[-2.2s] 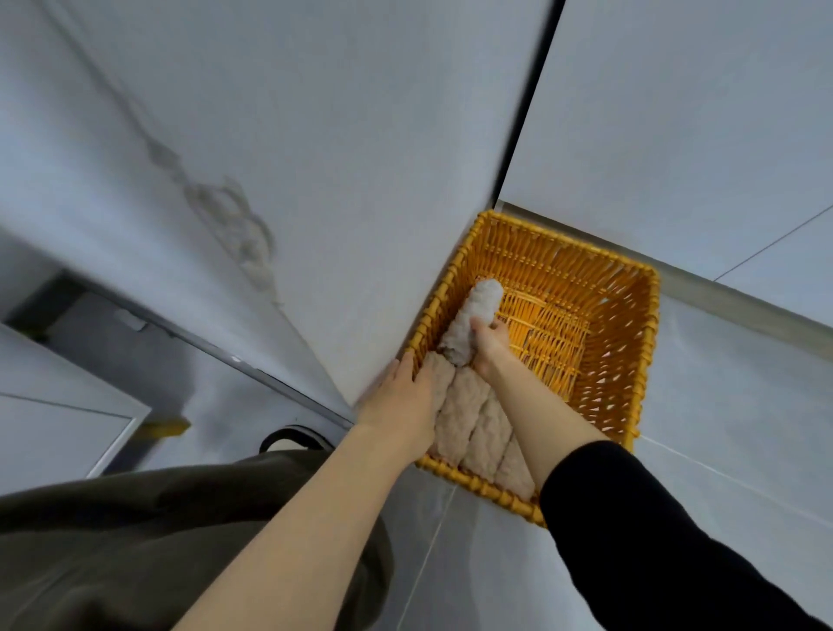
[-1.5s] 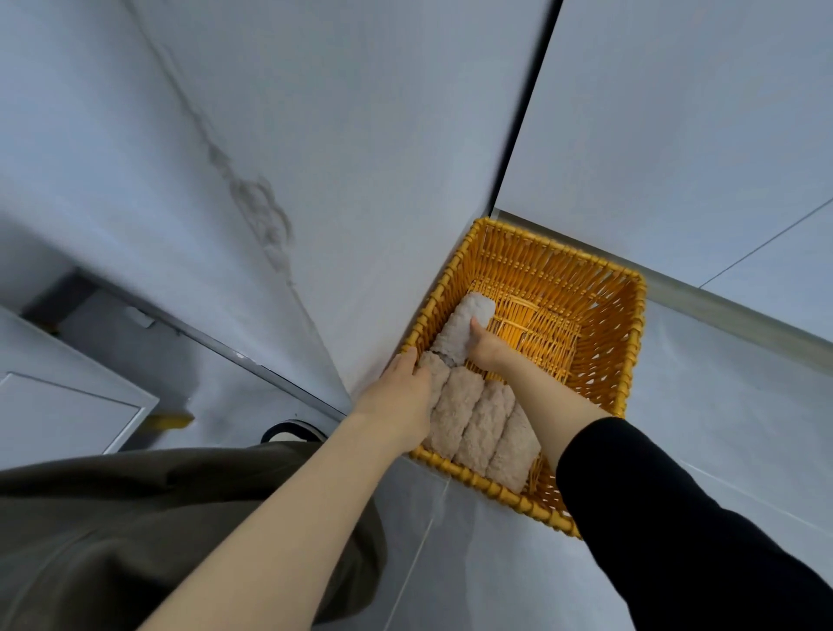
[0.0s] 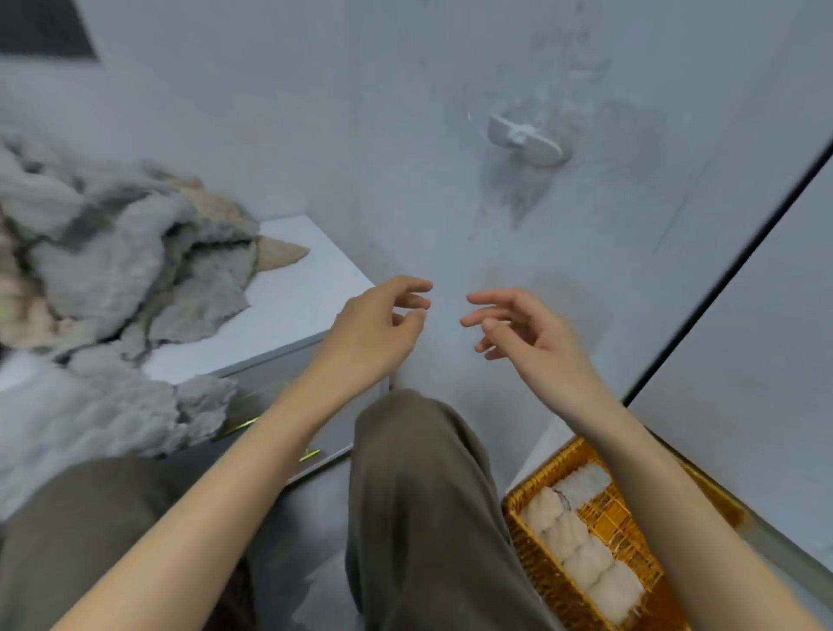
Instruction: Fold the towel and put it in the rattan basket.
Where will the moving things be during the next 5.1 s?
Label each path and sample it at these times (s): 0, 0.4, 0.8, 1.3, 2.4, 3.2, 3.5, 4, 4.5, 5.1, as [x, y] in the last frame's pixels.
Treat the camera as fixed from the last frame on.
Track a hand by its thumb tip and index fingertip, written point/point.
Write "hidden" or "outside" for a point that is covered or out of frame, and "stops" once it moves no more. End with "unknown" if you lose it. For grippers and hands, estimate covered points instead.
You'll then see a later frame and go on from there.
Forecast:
gray textured towel: [98, 414] [98, 414] [139, 415] [159, 397] [292, 284] [324, 274] [306, 275] [296, 254] [292, 212] [313, 308]
left hand: [418, 305]/[435, 282] [182, 319]/[196, 287] [72, 421]/[79, 375] [122, 365]/[93, 353] [180, 247]/[183, 254] [199, 281]/[206, 262] [182, 224]/[190, 242] [163, 191]/[159, 220] [167, 193]/[191, 211] [235, 295]/[196, 311]
right hand: [486, 317]/[469, 299] [268, 295]/[250, 284] [160, 364]/[155, 354] [151, 361]/[148, 364] [353, 221]/[335, 226] [356, 230]/[366, 207] [372, 223]/[384, 200] [365, 189]/[362, 192] [385, 189]/[379, 180] [419, 285]/[396, 271]

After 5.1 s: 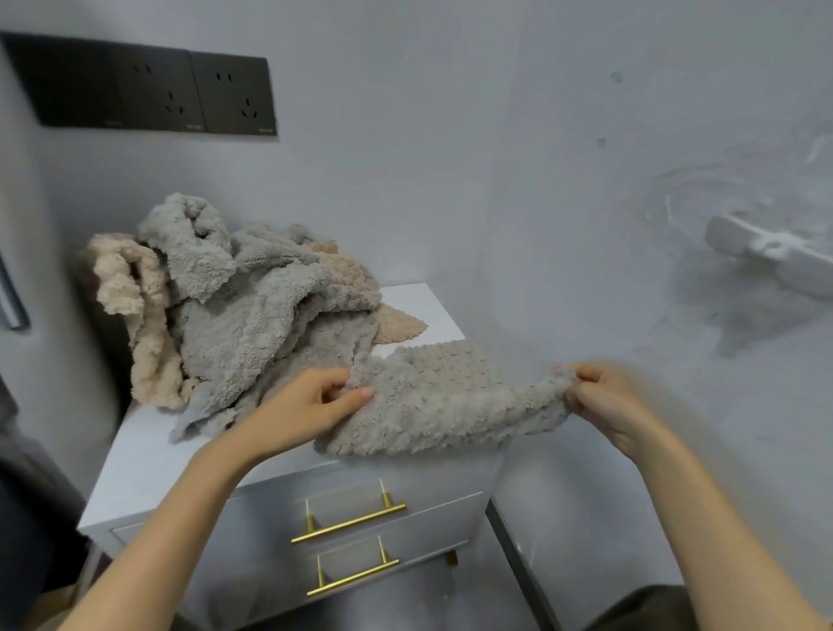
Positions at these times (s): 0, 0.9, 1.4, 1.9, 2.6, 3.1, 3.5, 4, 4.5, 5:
gray textured towel: [440, 401] [419, 376] [420, 385] [454, 371] [475, 359] [434, 358] [407, 390] stops
left hand: [374, 392]/[333, 406] [340, 339]/[327, 358] [369, 376]/[331, 373] [400, 390]/[399, 391] [406, 375]/[428, 376] [343, 325]/[329, 329] [315, 369]/[322, 344] [332, 376]/[335, 339] [317, 365]/[315, 351] [310, 344]/[303, 353]
right hand: [576, 405]/[547, 381] [502, 343]/[497, 334] [482, 355]/[483, 376] [532, 295]/[514, 300] [556, 274]/[528, 268] [532, 286]/[511, 285] [490, 366]/[498, 354] [487, 369]/[498, 352] [487, 364]/[494, 355] [504, 355]/[505, 356]

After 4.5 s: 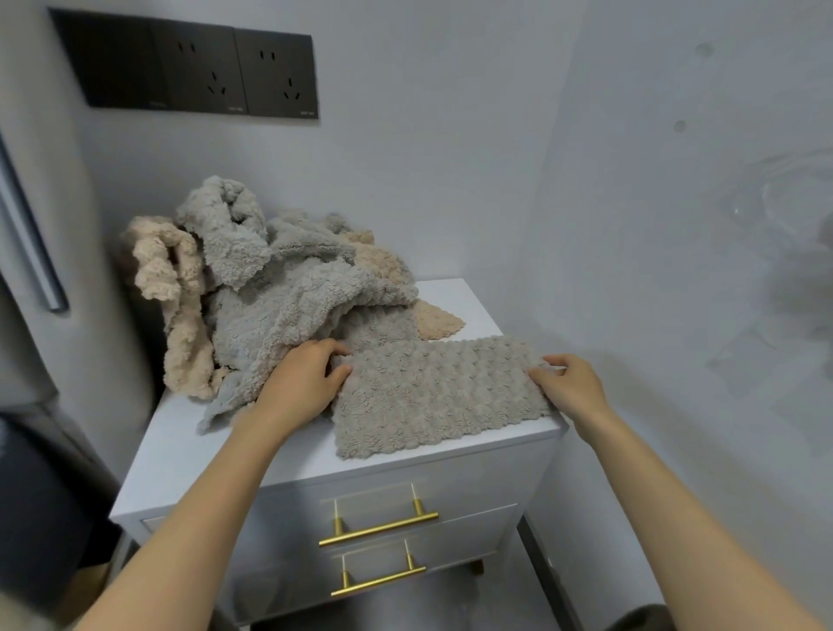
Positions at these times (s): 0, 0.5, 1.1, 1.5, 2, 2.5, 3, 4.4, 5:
gray textured towel: [439, 393] [443, 390] [454, 389] [467, 369] [458, 369] [465, 374] [485, 391] stops
left hand: [351, 360]/[348, 346] [344, 338]/[337, 348] [384, 364]/[364, 353] [406, 374]/[394, 385] [420, 398]/[399, 406] [437, 409]/[421, 421] [463, 444]/[422, 430] [466, 426]/[423, 446] [451, 426]/[476, 417]
right hand: [530, 369]/[537, 359] [549, 360]/[550, 361] [544, 346]/[544, 346] [552, 295]/[546, 296] [502, 345]/[483, 327] [486, 446]/[501, 415] [555, 451]/[540, 442] [542, 433]/[535, 447] [543, 428]/[558, 418]

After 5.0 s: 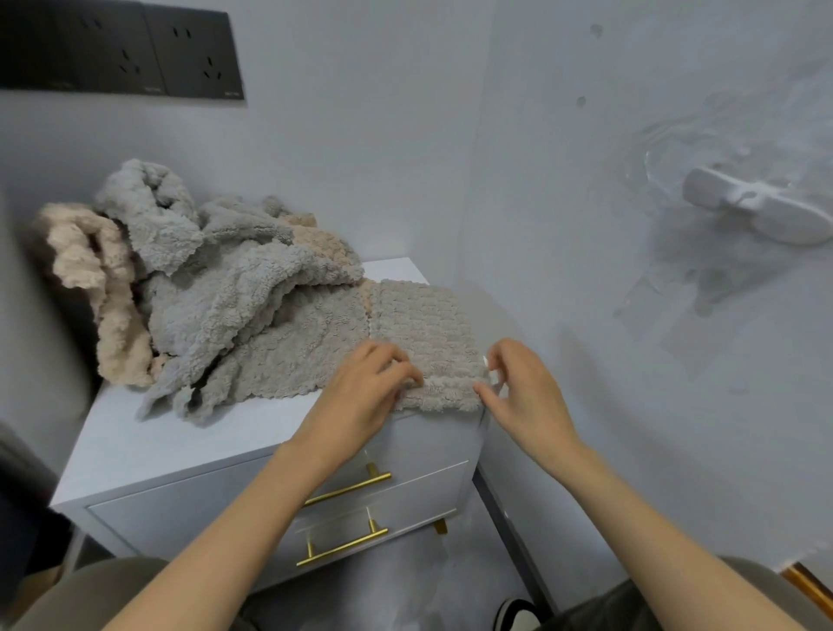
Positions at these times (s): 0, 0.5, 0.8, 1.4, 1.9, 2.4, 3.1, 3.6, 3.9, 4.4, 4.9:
gray textured towel: [426, 351] [423, 348] [425, 340] [423, 337] [423, 335] [425, 337] [425, 343] [420, 338] [420, 340] [425, 341] [423, 349]
left hand: [394, 389]/[416, 378] [408, 416]/[420, 388] [402, 384]/[411, 374] [394, 353]/[388, 352] [413, 380]/[423, 363] [399, 369]/[412, 355] [393, 350]/[381, 349] [403, 378]/[423, 360] [408, 377]/[421, 349] [390, 352]/[397, 339] [384, 344]/[375, 356]
right hand: [479, 384]/[490, 373] [474, 403]/[459, 382] [483, 380]/[467, 369] [478, 364]/[479, 351] [460, 387]/[451, 371] [486, 374]/[466, 357] [479, 347]/[480, 349] [464, 366]/[441, 347] [459, 374]/[444, 340] [476, 356]/[457, 346] [469, 341]/[473, 342]

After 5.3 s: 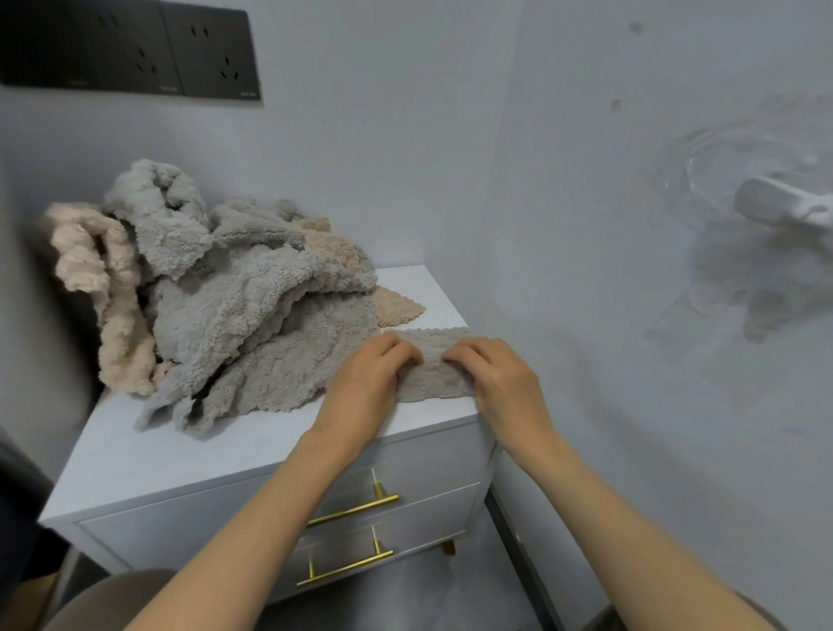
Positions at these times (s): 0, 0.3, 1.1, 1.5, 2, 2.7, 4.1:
gray textured towel: [432, 366] [431, 364] [435, 369] [437, 373] [439, 379] [565, 458] outside
left hand: [397, 370]/[417, 363] [405, 392]/[417, 369] [386, 363]/[372, 382] [386, 358]/[370, 375] [398, 371]/[370, 397] [479, 421]/[467, 444] outside
right hand: [470, 368]/[451, 357] [470, 390]/[445, 362] [481, 367]/[469, 359] [478, 354]/[502, 384] [483, 348]/[500, 363] [647, 402]/[659, 419] outside

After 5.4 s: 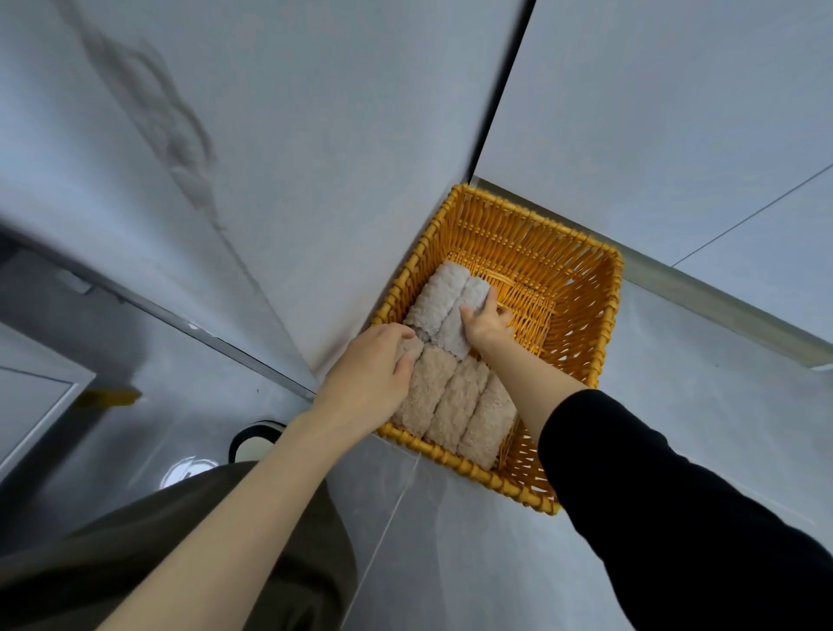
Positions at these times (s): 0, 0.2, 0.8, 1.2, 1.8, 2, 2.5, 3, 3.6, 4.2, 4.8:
gray textured towel: [461, 316] [464, 308] [467, 315] [473, 379] [473, 379] [473, 379] hidden hidden hidden hidden hidden
left hand: [412, 343]/[416, 317] [415, 337]/[420, 314] [424, 328]/[429, 297] [393, 328]/[408, 289] unknown
right hand: [465, 303]/[494, 286] [457, 307]/[472, 281] [458, 323]/[459, 298] [479, 349]/[452, 316] unknown

